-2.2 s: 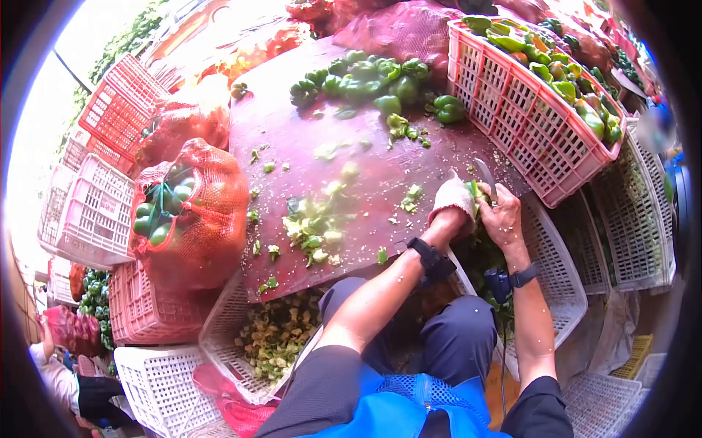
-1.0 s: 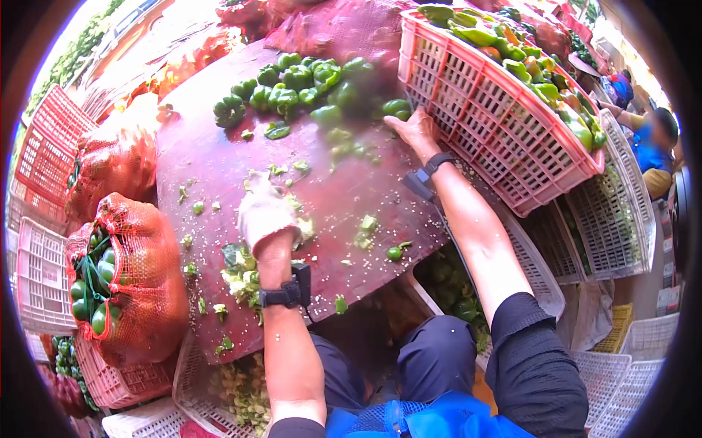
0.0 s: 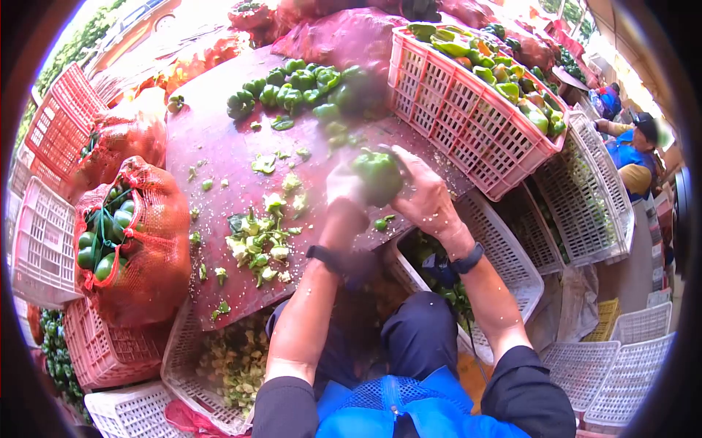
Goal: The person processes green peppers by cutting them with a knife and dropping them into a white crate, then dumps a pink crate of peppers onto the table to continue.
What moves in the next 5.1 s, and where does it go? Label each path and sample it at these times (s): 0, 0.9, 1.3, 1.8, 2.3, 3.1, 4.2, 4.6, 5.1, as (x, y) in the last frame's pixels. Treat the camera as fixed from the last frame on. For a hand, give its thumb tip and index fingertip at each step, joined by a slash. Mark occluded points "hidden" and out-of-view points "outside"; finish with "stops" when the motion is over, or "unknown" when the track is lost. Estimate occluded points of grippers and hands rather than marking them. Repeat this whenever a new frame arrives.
curved knife: (394, 155) (407, 159) (419, 158) (431, 168) (438, 152) (449, 125) (491, 177) (417, 176) (386, 140)
green bell pepper: (376, 177) (385, 178) (401, 175) (398, 195) (446, 201) (414, 123) (452, 209) hidden hidden
left hand: (363, 165)/(363, 157) (364, 162)/(371, 161) (385, 180)/(377, 162) (401, 203)/(396, 186) (373, 159)/(387, 168) (405, 143)/(412, 131) (449, 222)/(443, 221) (404, 185)/(398, 184) (265, 150)/(260, 152)
right hand: (390, 191)/(396, 150) (396, 179)/(395, 155) (390, 184)/(394, 162) (404, 194)/(405, 179) (463, 198)/(464, 191) (440, 144)/(439, 142) (475, 193)/(480, 183) (406, 205)/(403, 190) (378, 161)/(383, 153)

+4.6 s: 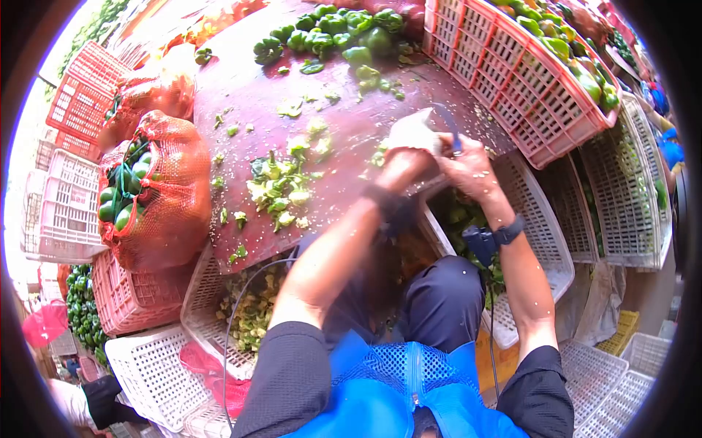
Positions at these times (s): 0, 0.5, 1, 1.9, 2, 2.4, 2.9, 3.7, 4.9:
curved knife: (450, 126) (420, 86) (370, 57) (510, 151) (521, 162) (379, 79) (405, 66) (381, 83) (440, 110)
green bell pepper: (356, 56) (356, 56) (356, 56) (356, 56) (356, 56) (356, 56) (356, 56) (377, 106) (437, 132)
left hand: (434, 134)/(428, 133) (291, 94)/(286, 97) (289, 107)/(289, 101) (405, 111)/(407, 98) (356, 91)/(357, 80) (259, 101)/(276, 99) (270, 119)/(277, 116) (357, 103)/(349, 92) (437, 134)/(428, 106)
right hand: (435, 157)/(433, 139) (410, 108)/(416, 99) (364, 78)/(375, 67) (514, 195)/(515, 189) (502, 180)/(504, 175) (383, 95)/(386, 83) (404, 94)/(428, 88) (363, 117)/(365, 78) (435, 142)/(433, 113)

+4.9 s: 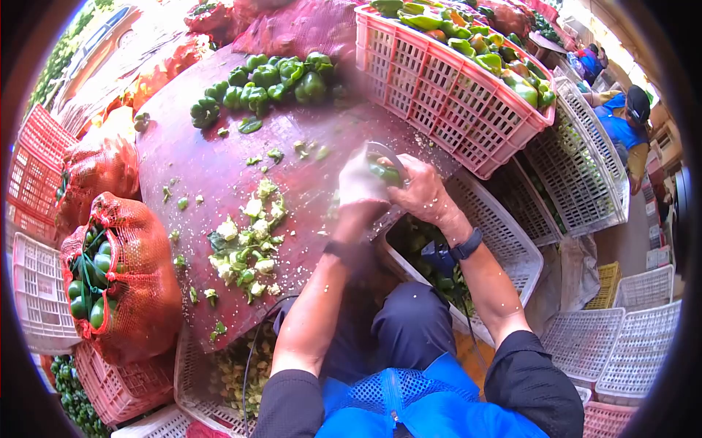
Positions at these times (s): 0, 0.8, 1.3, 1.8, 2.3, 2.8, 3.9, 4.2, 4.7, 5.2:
curved knife: (388, 155) (416, 172) (440, 163) (428, 163) hidden hidden hidden hidden hidden (223, 133)
green bell pepper: (385, 173) (403, 184) (417, 178) hidden hidden hidden hidden hidden hidden hidden
left hand: (387, 177)/(374, 151) (411, 194)/(414, 181) (421, 180)/(411, 171) (426, 181)/(421, 165) (237, 197)/(232, 176) (224, 185)/(222, 185) (169, 217)/(188, 202) (181, 212)/(185, 204) (190, 200)/(178, 202) (208, 197)/(188, 194)
right hand: (389, 188)/(381, 160) (411, 189)/(407, 176) (429, 178)/(427, 174) (423, 196)/(422, 181) (333, 208)/(331, 193) (391, 181)/(404, 172) (284, 193)/(277, 184) (252, 177)/(257, 171) (222, 142)/(234, 121) (232, 144)/(234, 139)

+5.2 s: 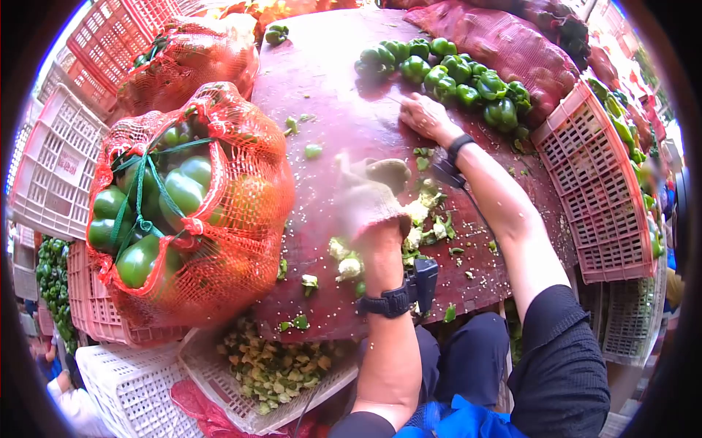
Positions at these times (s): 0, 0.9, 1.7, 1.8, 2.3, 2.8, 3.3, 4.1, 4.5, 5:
curved knife: (397, 101) hidden hidden (486, 145) (518, 136) (499, 128) (550, 193) (597, 297) (591, 299) (583, 301)
green bell pepper: hidden (489, 83) (487, 169) (485, 166) (495, 165) (495, 150) (546, 241) (568, 300) (561, 304) (557, 306)
large green bell pepper: (500, 114) (500, 114) (508, 216) (507, 215) (511, 261) stops
left hand: (387, 175)/(356, 155) (384, 171)/(374, 153) (439, 168)/(426, 151) (440, 170)/(429, 154) (440, 176)/(444, 173) (460, 185)/(453, 175) (565, 236)/(554, 214) (567, 285)/(571, 271) (553, 309)/(553, 299) (554, 281)/(547, 287)
right hand: (403, 119)/(406, 114) (483, 92)/(497, 73) (488, 186)/(493, 157) (487, 178)/(486, 157) (511, 163)/(515, 144) (496, 168)/(501, 142) (556, 301)/(574, 276) (577, 306)/(578, 295) (574, 310)/(572, 301) (568, 322)/(576, 306)

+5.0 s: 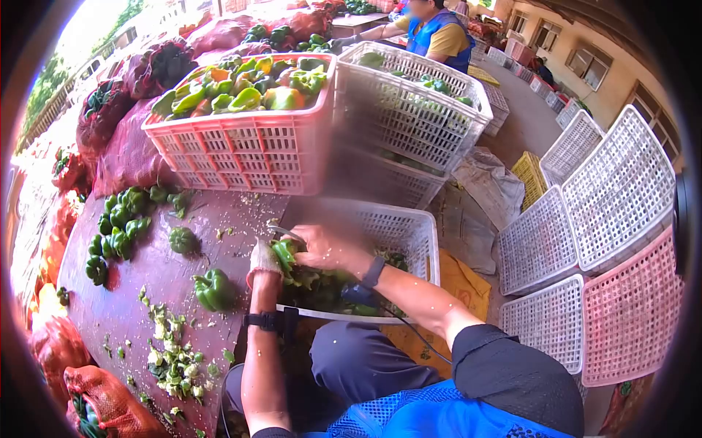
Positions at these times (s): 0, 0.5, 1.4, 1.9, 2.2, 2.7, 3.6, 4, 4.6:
curved knife: (282, 231) (283, 223) (300, 223) (309, 223) hidden hidden hidden hidden (196, 230)
large green bell pepper: (215, 290) (215, 290) (215, 290) (215, 290) (215, 290) (210, 289) (200, 282) (193, 274) (186, 256)
left hand: (271, 243)/(277, 250) (277, 260)/(267, 257) (289, 255)/(285, 249) (265, 243)/(253, 240) (286, 267)/(274, 256) (176, 305)/(173, 302) (190, 270)/(190, 260) (185, 270)/(177, 261) (193, 260)/(176, 251)
right hand: (291, 259)/(283, 243) (279, 249)/(280, 236) (288, 268)/(293, 259) (302, 253)/(307, 250) (280, 267)/(273, 257) (221, 307)/(200, 272) (204, 279)/(215, 276) (235, 285)/(240, 291) (188, 272)/(183, 238)

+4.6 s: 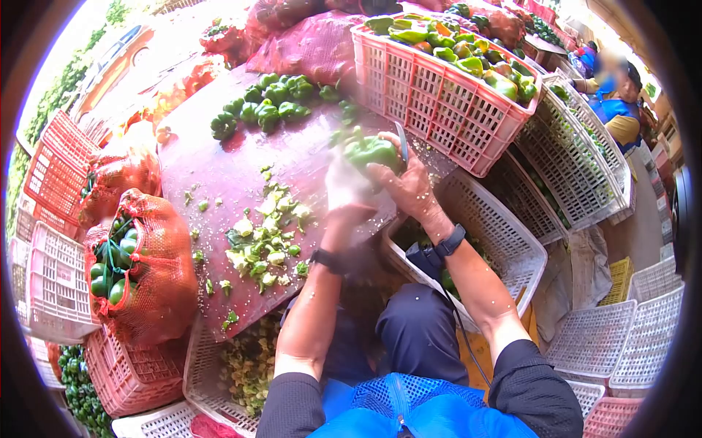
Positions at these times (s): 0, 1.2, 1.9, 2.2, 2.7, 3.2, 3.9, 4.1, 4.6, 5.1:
curved knife: (401, 140) (477, 172) (456, 177) (460, 178) (467, 181) (497, 183) (442, 193) (430, 196) (423, 185) (413, 174)
large green bell pepper: (372, 155) (378, 180) (433, 203) (435, 205) (443, 199) (465, 233) hidden hidden hidden hidden
small green bell pepper: (341, 144) (341, 144) (341, 144) (341, 144) (341, 144) (341, 144) (341, 144) (341, 144) (339, 142) (355, 160)
left hand: (376, 163)/(366, 146) (380, 182)/(384, 172) (430, 205)/(423, 202) (431, 207)/(424, 204) (439, 205)/(427, 202) (461, 202)/(457, 198) (396, 168)/(402, 172) (356, 167)/(352, 169) (279, 176)/(281, 172) (350, 162)/(347, 153)
right hand: (372, 169)/(379, 139) (453, 207)/(460, 175) (447, 201)/(445, 186) (452, 202)/(452, 189) (456, 197)/(457, 186) (480, 205)/(484, 189) (423, 210)/(427, 201) (426, 227)/(430, 217) (340, 157)/(344, 127) (347, 172)/(353, 143)

